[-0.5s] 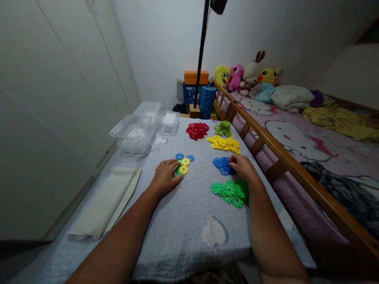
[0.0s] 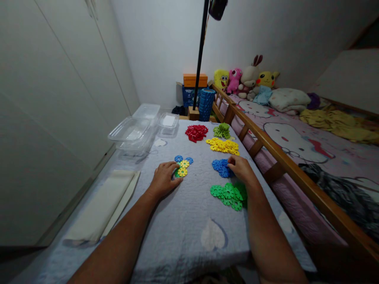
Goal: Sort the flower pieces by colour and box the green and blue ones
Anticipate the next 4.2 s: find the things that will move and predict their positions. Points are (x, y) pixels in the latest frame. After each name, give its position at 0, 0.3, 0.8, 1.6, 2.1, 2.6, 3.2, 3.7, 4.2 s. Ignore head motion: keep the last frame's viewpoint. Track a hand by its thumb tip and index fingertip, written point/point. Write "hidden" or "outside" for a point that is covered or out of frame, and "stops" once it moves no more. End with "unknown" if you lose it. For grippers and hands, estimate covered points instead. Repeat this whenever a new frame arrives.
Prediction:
blue flower piece: (189, 161) (189, 161) (189, 161) hidden hidden hidden hidden (197, 165) hidden
right hand: (229, 166)/(228, 166) (227, 174)/(225, 177) (225, 172)/(222, 175) (184, 170)/(180, 163) (188, 169)/(184, 163) (190, 171)/(191, 165) (195, 167)/(190, 165) (198, 163)/(194, 161) (223, 157)/(221, 156)

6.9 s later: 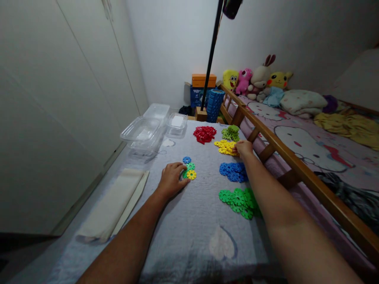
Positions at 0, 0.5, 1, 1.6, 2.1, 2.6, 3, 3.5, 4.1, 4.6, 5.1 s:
yellow flower piece: (192, 174) (192, 174) (191, 174) (227, 147) hidden hidden hidden hidden hidden hidden hidden
right hand: (230, 140)/(232, 141) (226, 144)/(226, 143) (193, 178)/(192, 170) (225, 147)/(226, 145) unknown

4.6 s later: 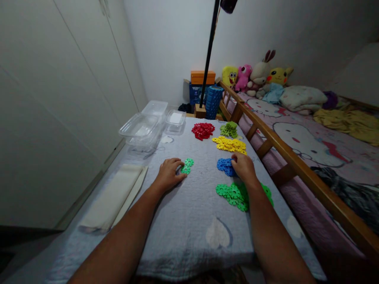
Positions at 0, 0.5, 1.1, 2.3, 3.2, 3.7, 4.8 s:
green flower piece: (186, 170) (186, 170) (186, 170) (186, 170) (186, 174) (194, 177) (221, 186)
left hand: (184, 175)/(185, 166) (184, 175)/(185, 167) (185, 175)/(185, 167) (185, 175)/(184, 168) (178, 166)/(181, 162) stops
right hand: (234, 160)/(231, 159) (201, 165)/(197, 163) (195, 164)/(192, 163) (222, 179)/(216, 178) (186, 177)/(184, 172) (195, 182)/(192, 174) (221, 193)/(217, 184)

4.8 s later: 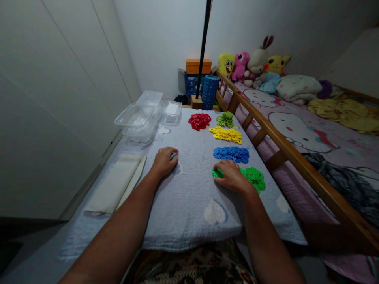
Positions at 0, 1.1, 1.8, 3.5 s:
clear hinged plastic box: (135, 118) (135, 118) (135, 117) (189, 146)
clear plastic box with white label: (138, 133) (138, 133) hidden (155, 140)
left hand: (177, 157)/(179, 153) (164, 144)/(166, 140) (142, 130)/(143, 126) (149, 147)/(148, 145)
right hand: (217, 178)/(213, 171) (181, 165)/(180, 162) (181, 165)/(180, 162) (198, 151)/(203, 142)

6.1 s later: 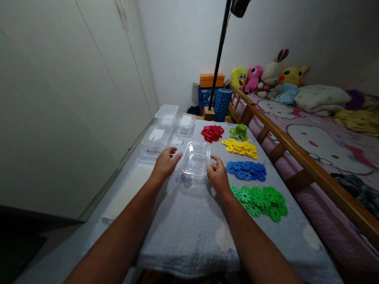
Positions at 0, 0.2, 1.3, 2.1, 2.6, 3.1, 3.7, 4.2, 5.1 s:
left hand: (180, 153)/(177, 152) (186, 161)/(184, 158) (189, 167)/(187, 159) (189, 165)/(188, 160) (187, 165)/(187, 160) (185, 164)/(187, 160) (184, 164)/(186, 159) (183, 163)/(184, 156) (164, 158)/(165, 153)
right hand: (208, 167)/(209, 157) (205, 167)/(207, 157) (211, 160)/(211, 152) (211, 163)/(212, 146) (209, 166)/(215, 145) (217, 161)/(216, 152) (209, 163)/(211, 157) (210, 164)/(210, 157) (219, 163)/(217, 156)

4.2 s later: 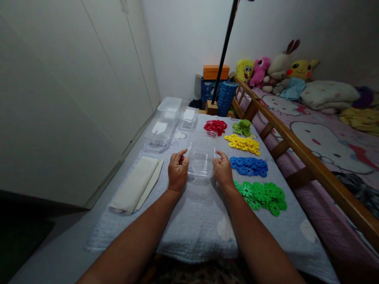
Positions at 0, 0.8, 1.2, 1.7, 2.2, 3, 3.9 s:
pile of green flower pieces: (262, 196) (262, 196) (262, 196) (262, 196) (262, 196) (248, 193) (226, 191)
left hand: (186, 157)/(188, 151) (168, 152)/(168, 146) (167, 154)/(168, 147) (173, 158)/(172, 151) (202, 177)/(202, 169) (199, 177)/(194, 174) (200, 176)/(195, 175)
right hand: (213, 159)/(213, 152) (222, 158)/(220, 151) (222, 156)/(221, 150) (219, 156)/(218, 150) (249, 167)/(247, 163) (251, 189)/(254, 181) (228, 186)/(230, 179)

